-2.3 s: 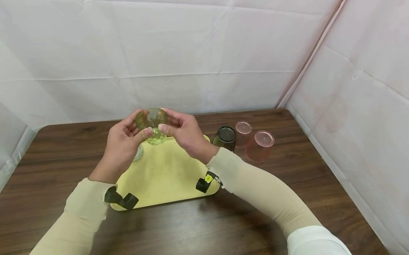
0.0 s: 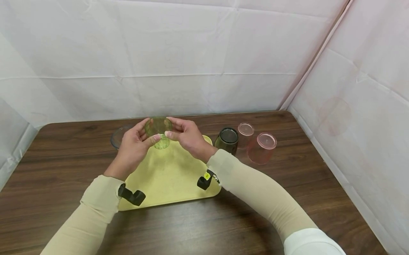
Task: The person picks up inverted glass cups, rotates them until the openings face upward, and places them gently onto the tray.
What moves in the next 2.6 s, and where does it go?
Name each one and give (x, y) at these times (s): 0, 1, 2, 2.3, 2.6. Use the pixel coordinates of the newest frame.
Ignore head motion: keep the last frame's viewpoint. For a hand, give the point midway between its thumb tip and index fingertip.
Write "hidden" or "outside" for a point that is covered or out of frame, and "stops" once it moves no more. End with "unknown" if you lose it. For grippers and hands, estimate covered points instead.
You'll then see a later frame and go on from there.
lime green glass cup: (159, 132) (162, 137) (165, 141) stops
left hand: (154, 126) (156, 130) (158, 134) stops
right hand: (164, 125) (166, 129) (168, 132) stops

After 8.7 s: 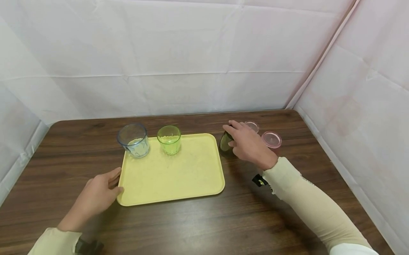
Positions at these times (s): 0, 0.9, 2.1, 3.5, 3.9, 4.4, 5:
dark olive glass cup: (228, 141) (226, 140) (215, 145) (203, 147) (197, 149) (192, 151) (186, 154)
left hand: (123, 175) (122, 175) (123, 175) (123, 175) (124, 175) (130, 176) (137, 172)
right hand: (223, 134) (220, 133) (208, 138) (195, 141) (191, 143) (186, 144) (181, 146)

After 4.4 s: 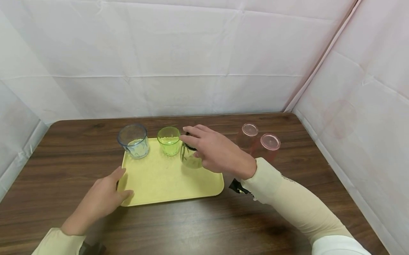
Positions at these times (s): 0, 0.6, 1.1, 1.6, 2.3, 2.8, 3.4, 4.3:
dark olive glass cup: (192, 152) (186, 154) (181, 157) (175, 157) (175, 155) (174, 152) stops
left hand: (129, 177) (136, 173) (157, 166) (164, 161) (166, 158) (165, 155) (164, 155) (165, 149)
right hand: (186, 145) (181, 147) (178, 147) (176, 147) (178, 143) stops

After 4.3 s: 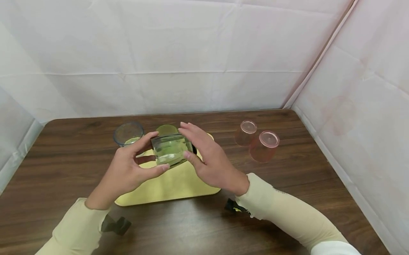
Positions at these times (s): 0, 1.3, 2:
left hand: (163, 149) (163, 143) (169, 143)
right hand: (178, 142) (171, 151) (184, 140)

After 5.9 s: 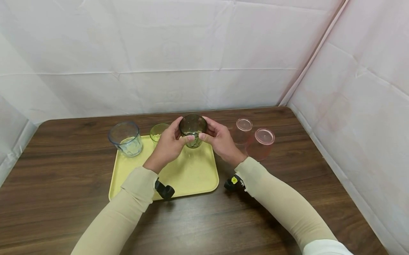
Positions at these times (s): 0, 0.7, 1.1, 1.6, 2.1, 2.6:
left hand: (186, 126) (186, 127) (186, 128) (186, 127) (188, 128) (193, 133)

